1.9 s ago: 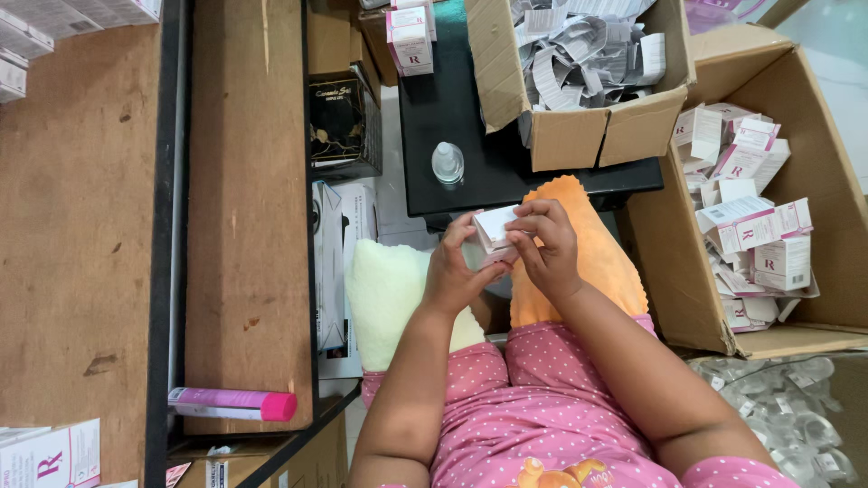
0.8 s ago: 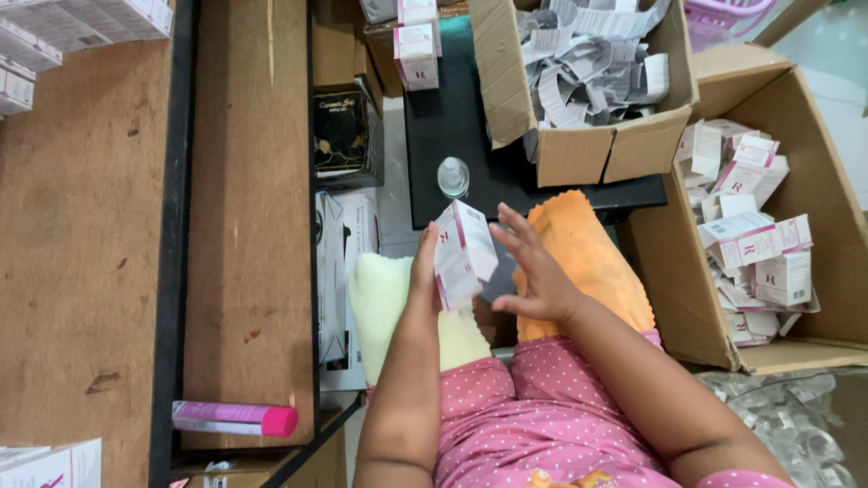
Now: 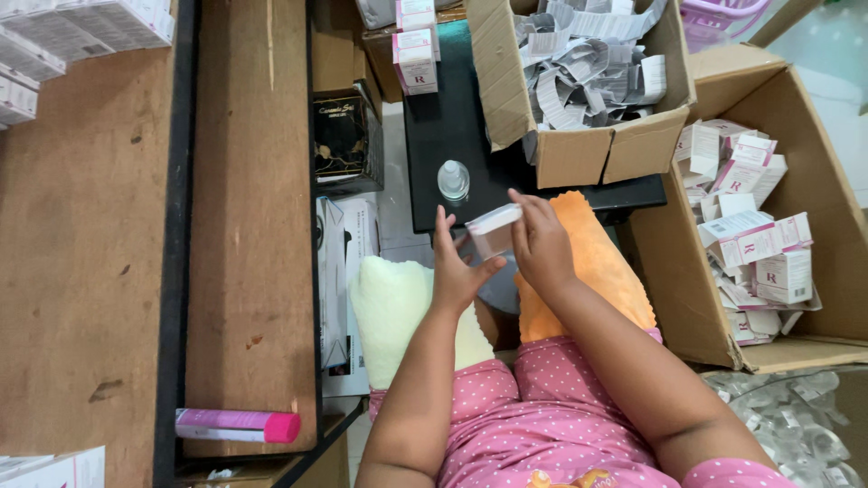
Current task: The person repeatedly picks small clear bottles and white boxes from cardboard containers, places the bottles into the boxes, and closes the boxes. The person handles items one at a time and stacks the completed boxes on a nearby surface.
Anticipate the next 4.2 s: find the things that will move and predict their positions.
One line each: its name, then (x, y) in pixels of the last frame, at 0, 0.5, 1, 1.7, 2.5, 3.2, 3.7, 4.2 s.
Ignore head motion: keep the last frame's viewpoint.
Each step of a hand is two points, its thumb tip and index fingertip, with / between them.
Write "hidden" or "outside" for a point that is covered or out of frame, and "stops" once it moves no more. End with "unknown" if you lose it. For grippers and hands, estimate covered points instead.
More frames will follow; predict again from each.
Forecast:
white and pink medicine box: (494, 232) (447, 223) (424, 207) (424, 201) (423, 200) (429, 193) stops
small clear bottle: (453, 182) (453, 182) (453, 182) (453, 182) (453, 182) (495, 227) (481, 247) (505, 277)
folded paper leaflet: hidden hidden hidden (486, 73) (453, 181) (521, 229) (564, 199) (488, 258)
left hand: (497, 263)/(440, 217) (415, 233)/(418, 217) (409, 231)/(401, 219) (413, 227)/(406, 216) (413, 227)/(407, 215) (475, 247)/(420, 221) (490, 261)/(470, 230) (499, 305)/(456, 227)
right hand: (519, 216)/(512, 194) (526, 162)/(533, 148) (549, 142)/(569, 120) (513, 77)/(517, 73) (471, 183)/(466, 178) (523, 206)/(526, 204) (558, 184)/(549, 176) (509, 262)/(491, 243)

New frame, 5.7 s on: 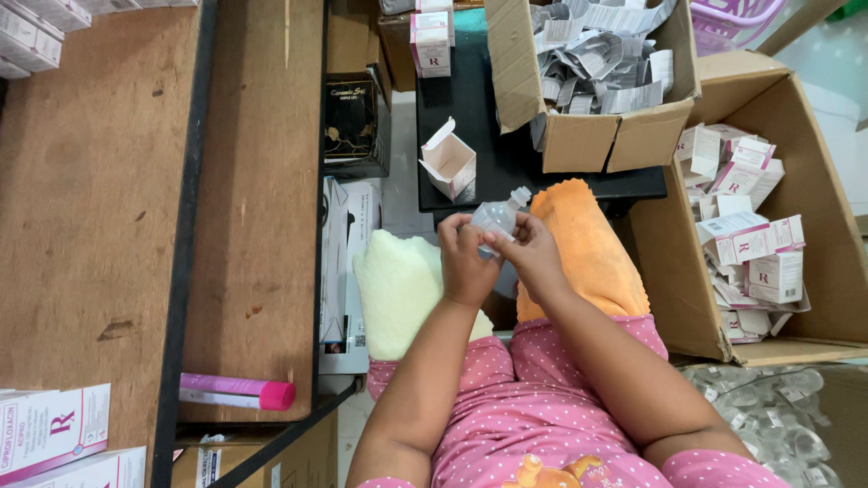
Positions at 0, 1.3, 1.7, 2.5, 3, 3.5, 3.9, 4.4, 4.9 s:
white and pink medicine box: (449, 163) (425, 166) (431, 165) (440, 172) (443, 171) (442, 169) (440, 170) (445, 176) (451, 174)
small clear bottle: (498, 220) (459, 166) (448, 173) (460, 176) (457, 178) (457, 176) (456, 181) (455, 187) hidden
folded paper leaflet: (491, 230) (449, 183) (447, 185) (456, 185) hidden hidden hidden hidden hidden
left hand: (502, 243)/(481, 232) (464, 199)/(426, 168) (461, 196)/(424, 166) (461, 200)/(437, 176) (462, 197)/(433, 178) (465, 200)/(434, 176) (453, 202)/(421, 179) (464, 195)/(426, 186) (462, 206)/(455, 192)
right hand: (492, 234)/(501, 213) (449, 187)/(470, 154) (445, 197)/(456, 153) (450, 204)/(474, 157) (449, 197)/(466, 169) (459, 196)/(450, 185) (451, 207)/(444, 191) (462, 191)/(463, 165) (477, 178)/(474, 155)

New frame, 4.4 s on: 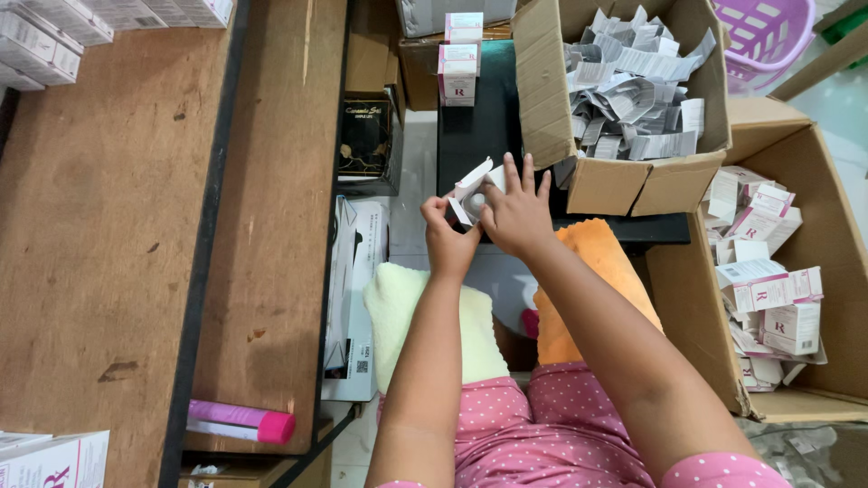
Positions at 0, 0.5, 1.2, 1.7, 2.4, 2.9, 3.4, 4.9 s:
white and pink medicine box: (473, 194) (478, 191) (481, 204) (478, 201) (520, 64) (514, 48) (493, 40) (493, 40)
left hand: (487, 212)/(449, 199) (483, 222)/(477, 207) (482, 223)/(464, 200) (467, 227)/(448, 196) (468, 211)/(455, 195) (463, 218)/(452, 206) (438, 221)/(429, 210) (661, 393)/(659, 381)
right hand: (484, 207)/(486, 180) (499, 195)/(497, 171) (496, 214)/(489, 204) (480, 219)/(483, 209) (515, 68)/(513, 59) (510, 52)/(504, 28) (587, 224)/(604, 174) (595, 405)/(623, 409)

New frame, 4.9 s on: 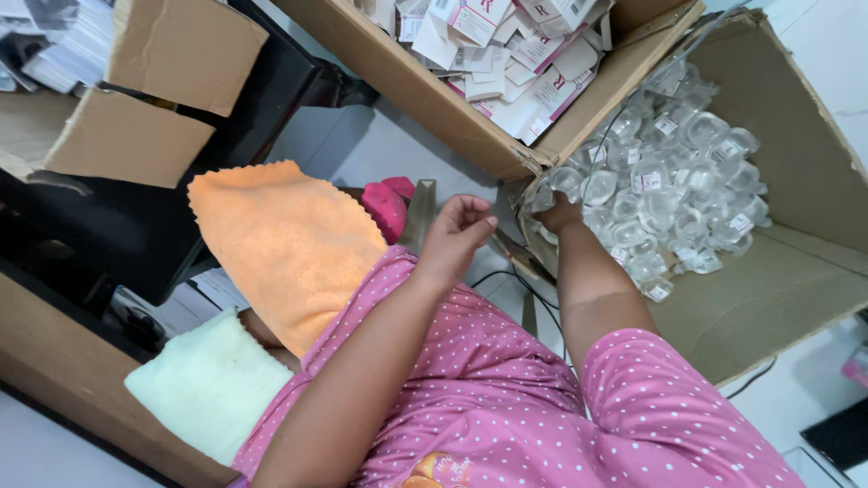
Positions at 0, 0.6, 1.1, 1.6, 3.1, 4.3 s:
small clear bottle: (553, 190) (553, 207) (416, 215) (366, 199) (50, 394) outside
white and pink medicine box: outside outside outside outside (44, 277) (67, 370)
left hand: (493, 221)/(486, 207) (497, 223)/(480, 201) (476, 207)/(443, 180) (440, 188)/(404, 170) (99, 345)/(77, 349) (146, 398)/(30, 410)
right hand: (526, 218)/(558, 186) (540, 204)/(572, 182) (504, 202)/(484, 153) (455, 9)/(472, 10) (99, 249)/(101, 252) (167, 293)/(168, 286)

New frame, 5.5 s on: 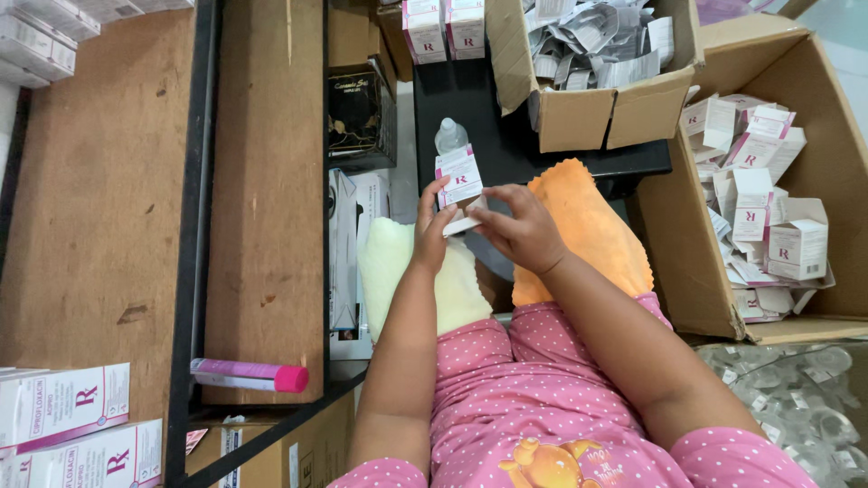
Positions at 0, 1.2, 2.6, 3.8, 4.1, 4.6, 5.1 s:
small clear bottle: (452, 137) (452, 137) (452, 137) (533, 126) (489, 191) (481, 199) (523, 201)
white and pink medicine box: (460, 187) (470, 176) (499, 174) (465, 108) stops
folded paper leaflet: (628, 70) (628, 70) (628, 70) (628, 70) (628, 70) (672, 81) (515, 174)
left hand: (451, 209)/(447, 178) (469, 216)/(464, 186) (497, 207)/(474, 166) (483, 152)/(452, 108) (508, 216)/(466, 181) (504, 217)/(477, 191) (532, 235)/(527, 186)
right hand: (476, 229)/(472, 212) (493, 224)/(491, 204) (509, 190)/(518, 152) (521, 138)/(525, 123) (480, 191)/(490, 175) (693, 82)/(705, 59) (550, 197)/(545, 176)

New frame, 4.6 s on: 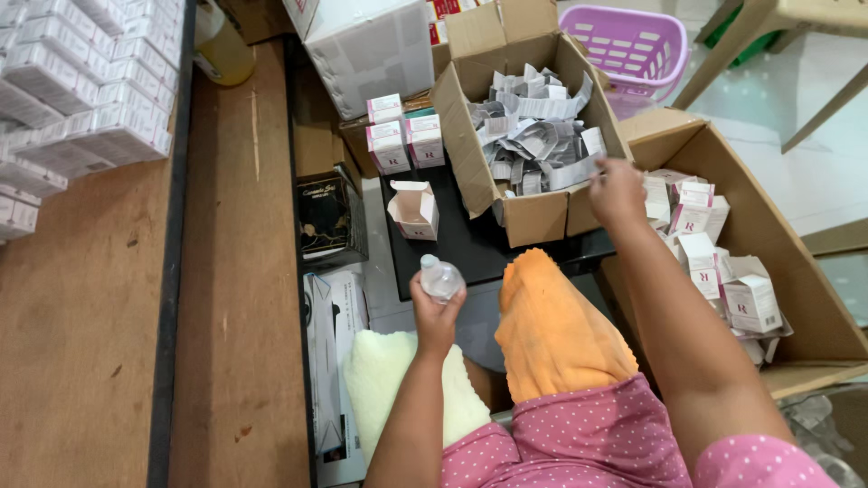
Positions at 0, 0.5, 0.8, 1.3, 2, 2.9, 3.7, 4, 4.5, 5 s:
small clear bottle: (438, 278) (472, 279) (455, 276) (451, 268) (445, 261) (427, 229) (389, 205) (387, 208) (397, 203) (403, 209)
folded paper leaflet: (575, 172) (458, 256) (481, 267) (450, 285) (444, 272) (434, 241) (402, 220) (402, 222) (409, 215) (413, 220)
left hand: (460, 291)/(433, 270) (486, 305)/(476, 263) (475, 303)/(447, 253) (483, 283)/(439, 260) (472, 282)/(446, 269) (422, 233)/(395, 202) (423, 235)/(401, 210) (422, 238)/(404, 211) (420, 236)/(402, 209) (416, 236)/(406, 216)
right hand: (590, 173)/(594, 157) (496, 272)/(489, 255) (498, 277)/(505, 260) (487, 283)/(481, 269) (446, 292)/(465, 251) (450, 250)/(459, 231) (418, 230)/(429, 205) (420, 232)/(431, 199) (421, 230)/(439, 201) (422, 234)/(443, 198)

